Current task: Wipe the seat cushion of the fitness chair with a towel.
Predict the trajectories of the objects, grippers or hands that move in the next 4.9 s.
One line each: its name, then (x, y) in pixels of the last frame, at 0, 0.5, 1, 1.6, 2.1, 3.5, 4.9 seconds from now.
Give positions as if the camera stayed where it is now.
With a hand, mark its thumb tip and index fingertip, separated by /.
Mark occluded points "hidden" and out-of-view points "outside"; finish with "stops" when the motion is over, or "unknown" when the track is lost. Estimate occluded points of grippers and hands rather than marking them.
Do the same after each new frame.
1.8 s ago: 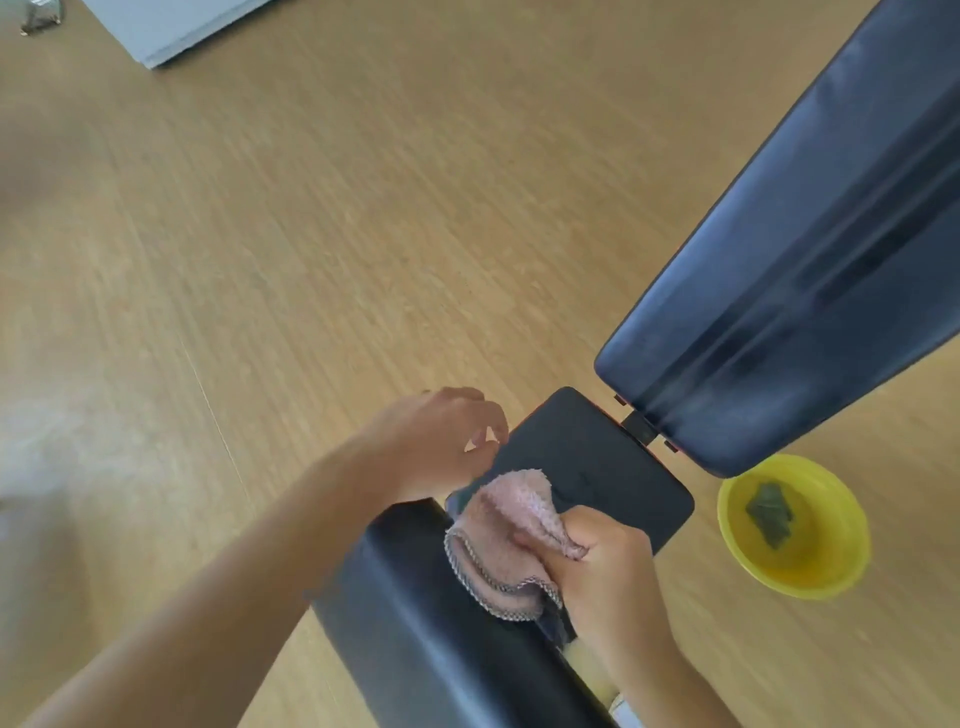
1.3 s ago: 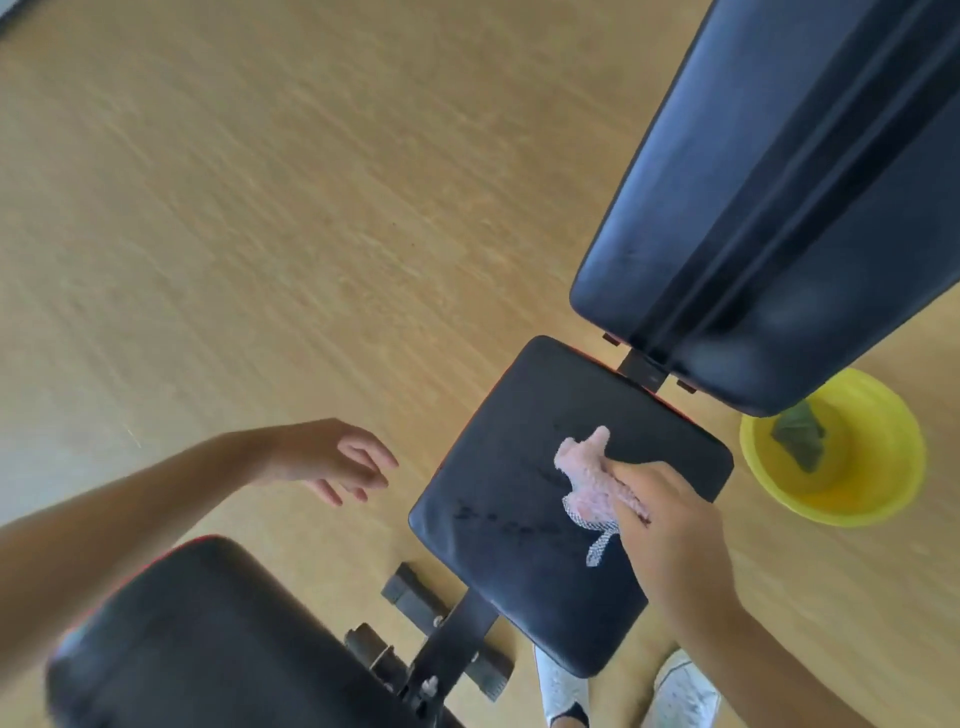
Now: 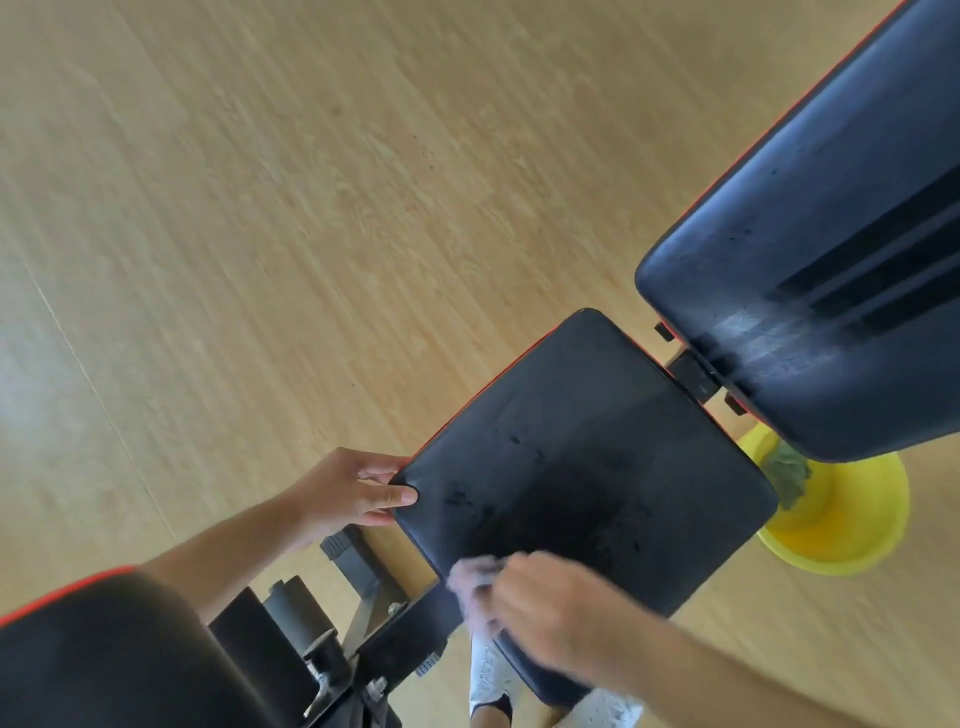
pink towel: (474, 590) (480, 604) (543, 689) (657, 563) (577, 547) (373, 532) (453, 443)
left hand: (415, 493)/(428, 467) (416, 494)/(418, 463) (418, 494)/(426, 462) (418, 495)/(429, 468) (421, 493)/(427, 461) (380, 503)/(419, 481) (412, 493)/(427, 466)
right hand: (529, 592)/(523, 604) (527, 593)/(518, 623) (581, 643)/(587, 697) (678, 556)/(677, 586) (583, 540)/(599, 571) (419, 519)/(403, 548) (498, 451)/(485, 463)

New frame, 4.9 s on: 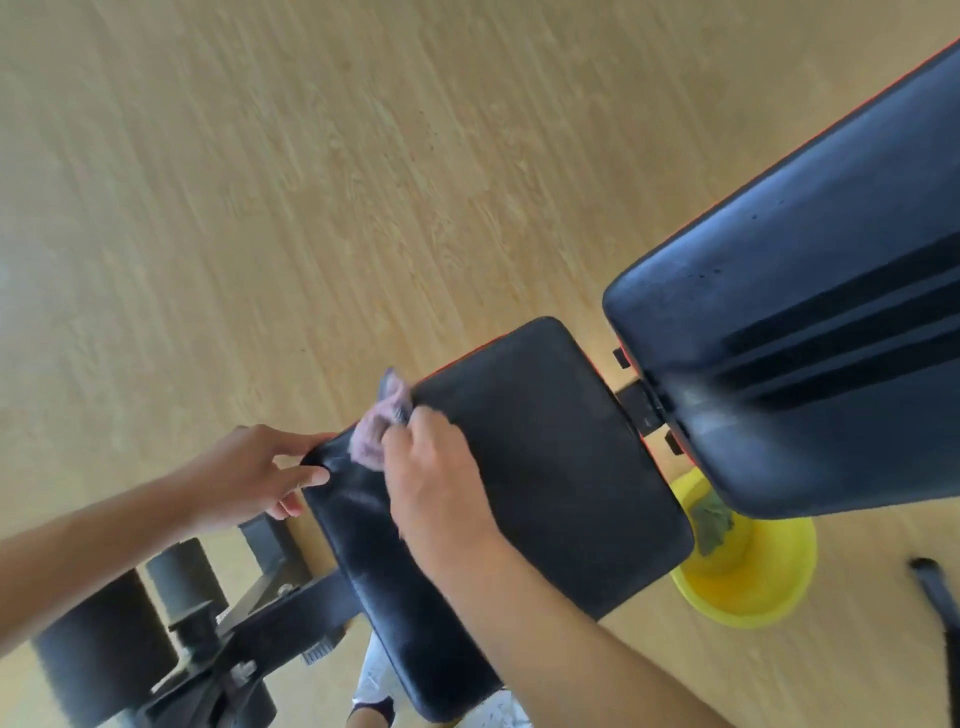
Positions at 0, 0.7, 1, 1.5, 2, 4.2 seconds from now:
pink towel: (378, 425) (344, 398) (325, 410) (334, 416) (569, 322) (591, 624)
left hand: (327, 470)/(350, 445) (323, 467)/(339, 456) (317, 471)/(316, 470) (320, 472)/(316, 454) (326, 475)/(322, 452) (293, 478)/(298, 462)
right hand: (427, 443)/(410, 453) (392, 419)/(348, 419) (337, 397)/(349, 425) (344, 399)/(352, 406) (596, 327)/(587, 332) (614, 598)/(593, 635)

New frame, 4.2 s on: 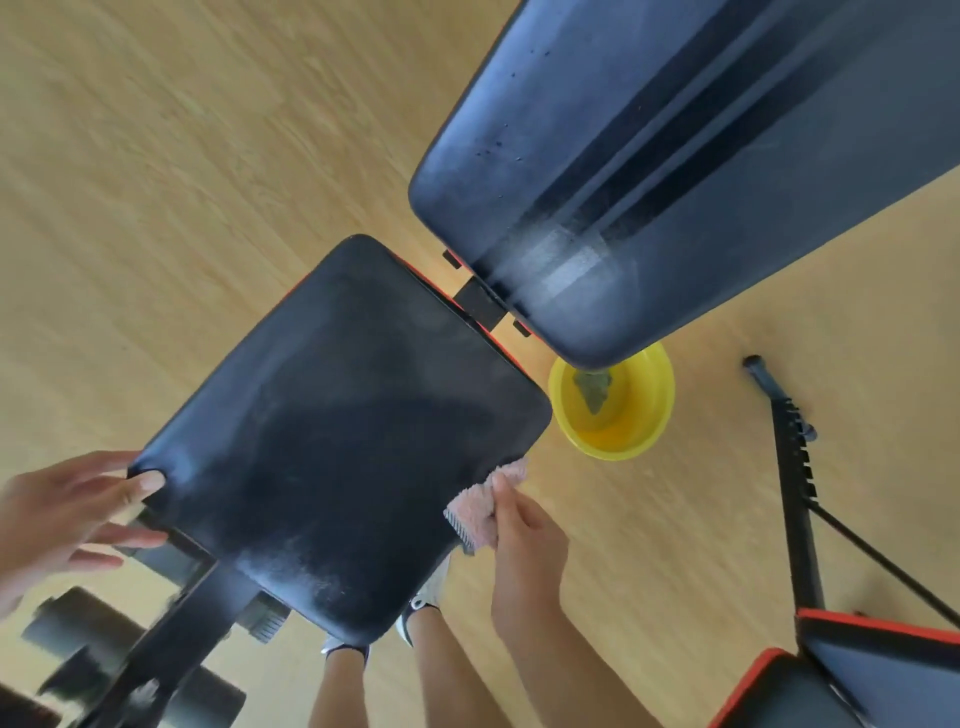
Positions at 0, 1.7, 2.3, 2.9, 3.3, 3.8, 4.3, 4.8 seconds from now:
pink towel: (478, 509) (283, 630) (216, 584) (159, 555) (205, 598) (264, 393) (421, 401) (461, 441)
left hand: (140, 490)/(144, 471) (157, 472)/(164, 462) (155, 470)/(161, 448) (159, 470)/(162, 449) (159, 471)/(163, 452) (159, 474)/(170, 456) (160, 475)/(159, 457) (153, 484)/(154, 467)
right hand: (494, 480)/(481, 517) (325, 667)/(303, 666) (260, 611)/(255, 621) (164, 533)/(189, 566) (242, 561)/(233, 582) (310, 378)/(294, 398) (458, 397)/(443, 410) (478, 453)/(470, 450)

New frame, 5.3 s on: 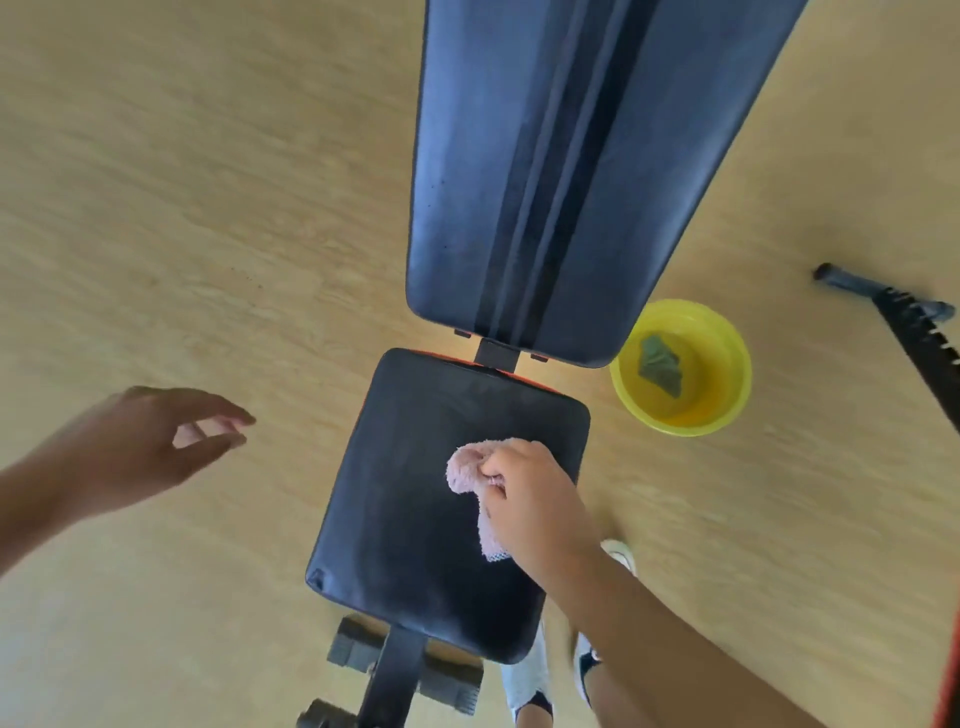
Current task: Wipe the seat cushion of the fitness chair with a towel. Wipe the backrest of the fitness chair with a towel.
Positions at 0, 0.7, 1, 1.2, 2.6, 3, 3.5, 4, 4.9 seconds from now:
pink towel: (478, 480) outside outside outside outside outside outside outside outside
left hand: (248, 442)/(246, 433) (917, 516)/(863, 502) outside outside outside outside outside outside outside
right hand: (497, 482)/(482, 504) outside outside outside outside outside outside outside outside

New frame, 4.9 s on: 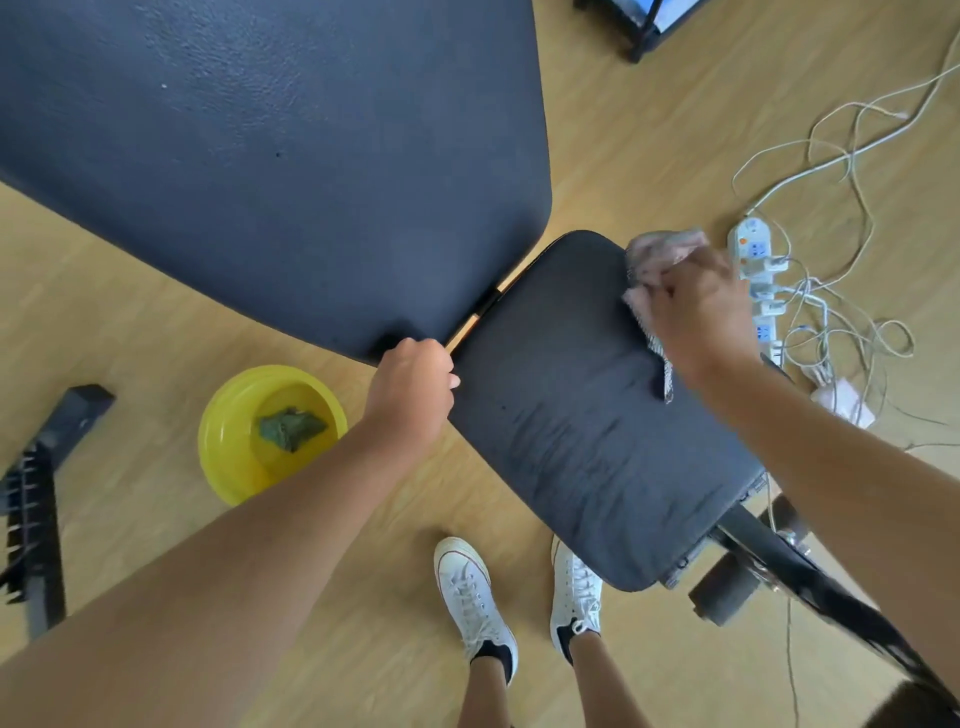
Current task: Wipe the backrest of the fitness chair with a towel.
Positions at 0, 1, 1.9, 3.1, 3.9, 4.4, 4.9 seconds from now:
pink towel: (654, 270) (477, 318) (578, 408) (659, 360) (742, 377) (742, 357) (694, 317)
left hand: (443, 372)/(419, 378) (423, 389)/(444, 366) (474, 379)/(446, 380) (476, 384)/(442, 371) (476, 386)/(430, 376) (476, 384)/(436, 363) (477, 383)/(436, 364)
right hand: (647, 292)/(644, 297) (506, 320)/(502, 343) (604, 421)/(591, 417) (649, 370)/(638, 375) (712, 396)/(719, 403) (722, 313)/(753, 339) (678, 273)/(708, 301)

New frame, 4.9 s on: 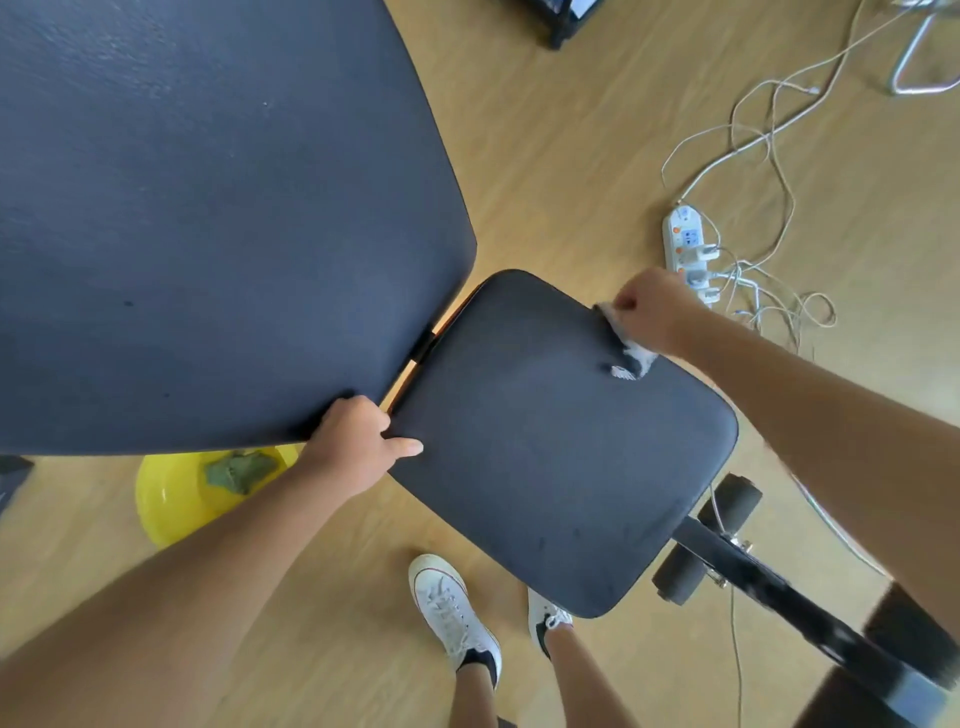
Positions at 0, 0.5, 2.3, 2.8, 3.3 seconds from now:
pink towel: (627, 345) (682, 515) (389, 474) (404, 498) (636, 622)
left hand: (419, 435)/(376, 415) (417, 439)/(375, 438) (420, 435)/(377, 442) (417, 436)/(370, 439) (419, 435)/(378, 433)
right hand: (608, 301)/(639, 329) (712, 505)/(697, 525) (388, 479)/(376, 475) (426, 503)/(406, 503) (628, 596)/(618, 597)

